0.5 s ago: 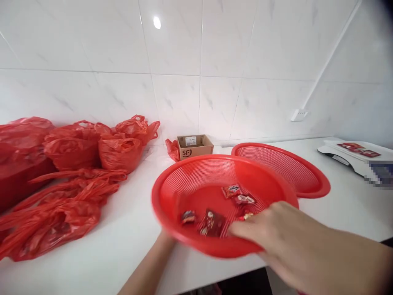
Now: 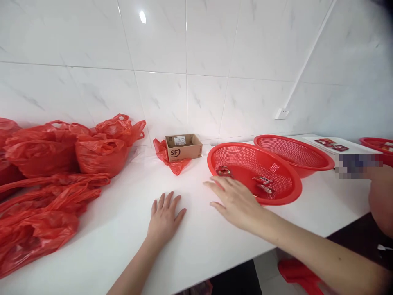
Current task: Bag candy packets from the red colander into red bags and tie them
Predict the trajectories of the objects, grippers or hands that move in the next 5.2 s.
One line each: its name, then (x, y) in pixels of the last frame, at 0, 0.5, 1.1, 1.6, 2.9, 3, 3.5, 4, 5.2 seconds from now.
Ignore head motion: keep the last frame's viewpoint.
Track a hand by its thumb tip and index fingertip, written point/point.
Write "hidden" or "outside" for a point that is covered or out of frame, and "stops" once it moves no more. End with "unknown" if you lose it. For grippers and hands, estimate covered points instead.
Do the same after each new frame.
red plastic bag: hidden hidden (120, 130) (116, 108) (166, 215) (166, 215) (160, 222) (156, 226) (198, 235)
left hand: (182, 209)/(179, 198) (144, 162)/(149, 159) (122, 129)/(116, 125) (66, 73)/(76, 64) (153, 228)/(155, 214) (148, 226)/(150, 209) (130, 233)/(133, 223) (101, 236)/(105, 225) (153, 232)/(158, 209)
right hand: (213, 202)/(205, 187) (174, 189)/(172, 186) (177, 186)/(174, 187) (177, 184)/(175, 186) (183, 203)/(184, 204) (183, 205)/(184, 206) (174, 198)/(171, 194) (200, 224)/(192, 216) (227, 176)/(221, 169)

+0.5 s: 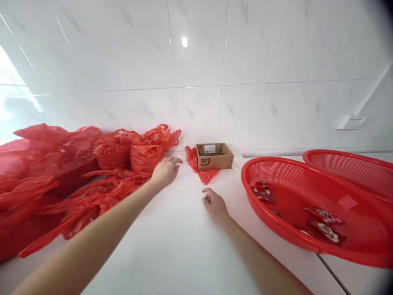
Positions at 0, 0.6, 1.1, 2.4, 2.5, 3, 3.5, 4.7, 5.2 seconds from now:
red plastic bag: hidden (162, 136) (163, 119) (193, 223) (194, 223) (189, 230) (185, 232) (229, 259) (224, 252)
dark red candy packet with gold lettering: (264, 195) (264, 195) (264, 195) (264, 195) (264, 195) (264, 195) (264, 195) (260, 191) (265, 174)
left hand: (178, 167)/(182, 164) (164, 136)/(160, 133) (135, 95)/(141, 88) (181, 233)/(185, 219) (177, 229)/(180, 213) (163, 232)/(165, 223) (142, 227)/(145, 218) (185, 239)/(188, 216) unknown
right hand: (203, 197)/(201, 194) (205, 195)/(203, 195) (206, 193)/(204, 194) (211, 215)/(212, 216) (210, 216)/(212, 218) (203, 207)/(200, 202) (230, 245)/(220, 233) (265, 195)/(257, 186) (262, 173)/(255, 169)

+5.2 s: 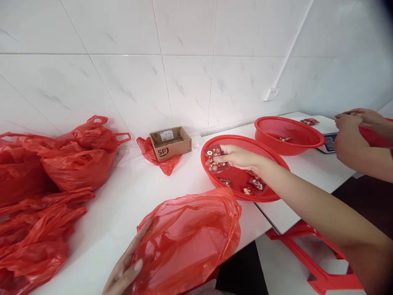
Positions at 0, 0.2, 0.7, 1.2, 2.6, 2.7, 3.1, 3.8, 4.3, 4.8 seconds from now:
red plastic bag: (190, 243) (188, 241) (196, 248) (194, 251) (195, 251) (195, 249) stops
dark red candy packet with gold lettering: (216, 159) (202, 198) (207, 237) (206, 239) stops
small red candy packet: (225, 182) (225, 182) (225, 182) (227, 176) (188, 235) stops
red and black candy packet: (221, 160) (221, 160) (221, 160) (221, 160) (220, 161) (220, 161) (209, 163) (180, 241) stops
red candy packets with white labels: (257, 182) (257, 182) (257, 182) (257, 182) (257, 182) (257, 182) (257, 182) (257, 182) (246, 181) (202, 204)
right hand: (214, 161)/(208, 157) (202, 203)/(193, 193) (220, 175)/(214, 169) (226, 179)/(222, 174) unknown

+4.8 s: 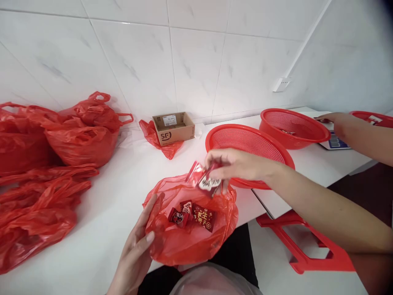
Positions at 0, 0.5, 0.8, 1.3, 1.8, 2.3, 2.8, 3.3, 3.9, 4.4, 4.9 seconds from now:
red plastic bag: (192, 221) (187, 223) (189, 221) (189, 218) (189, 219) (190, 219) (188, 219) (187, 218) (185, 216) (180, 209) (172, 208)
red plastic colander: (249, 154) (249, 154) (249, 154) (249, 154) (249, 154) (249, 154) (249, 154) (245, 163) (243, 138) stops
red candy packets with white labels: hidden (178, 199) (178, 199) (180, 200) (182, 200) (182, 197) (179, 197) (185, 194) (184, 198) hidden hidden
red candy packet with yellow picture: hidden hidden hidden hidden hidden (213, 167) (181, 214) (185, 213) (184, 214) hidden hidden
left hand: (155, 229)/(152, 197) (150, 231)/(148, 200) (151, 230)/(150, 199) (151, 230)/(151, 200) (151, 231)/(149, 202) (153, 228)/(150, 199) (148, 229)/(147, 201) (154, 219)/(154, 195) (141, 222)/(141, 208) unknown
right hand: (210, 177)/(209, 171) (196, 190)/(195, 188) (195, 192)/(188, 192) (230, 163)/(223, 153) unknown

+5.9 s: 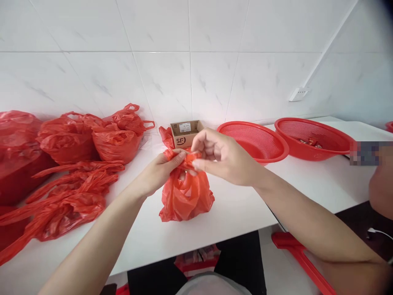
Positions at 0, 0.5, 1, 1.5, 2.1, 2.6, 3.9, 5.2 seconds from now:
red plastic bag: (186, 193) (196, 191) (188, 197) (191, 193) (192, 188) (192, 189) (190, 180) (159, 192)
left hand: (189, 153)/(189, 168) (178, 174)/(190, 173) (167, 186)/(171, 193) (174, 171)/(176, 181) (176, 176)/(172, 178) (174, 175)/(172, 180) (176, 175)/(173, 174) (142, 182)/(140, 184)
right hand: (195, 166)/(195, 159) (191, 163)/(184, 164) (210, 164)/(214, 174) (200, 169)/(203, 171) (203, 168)/(208, 169) (206, 168)/(209, 169) (203, 166)/(207, 169) (213, 161)/(215, 163)

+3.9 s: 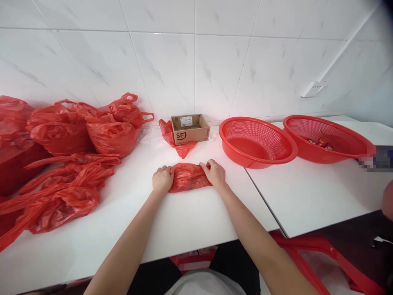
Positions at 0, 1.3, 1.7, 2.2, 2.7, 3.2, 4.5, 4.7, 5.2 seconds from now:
red plastic bag: (189, 178) (154, 190) (41, 245) (36, 244) (23, 247) (23, 247) (54, 232) (56, 233) outside
left hand: (175, 172)/(171, 171) (136, 180)/(135, 181) (27, 231)/(35, 223) (74, 208)/(82, 199) outside outside (44, 223)/(55, 215) (46, 225)/(56, 219) unknown
right hand: (202, 163)/(207, 167) (214, 159)/(215, 161) (213, 161)/(215, 162) (212, 162)/(214, 162) (213, 163)/(214, 163) (213, 164)/(214, 163) (211, 166)/(213, 166) (211, 166)/(213, 165) outside

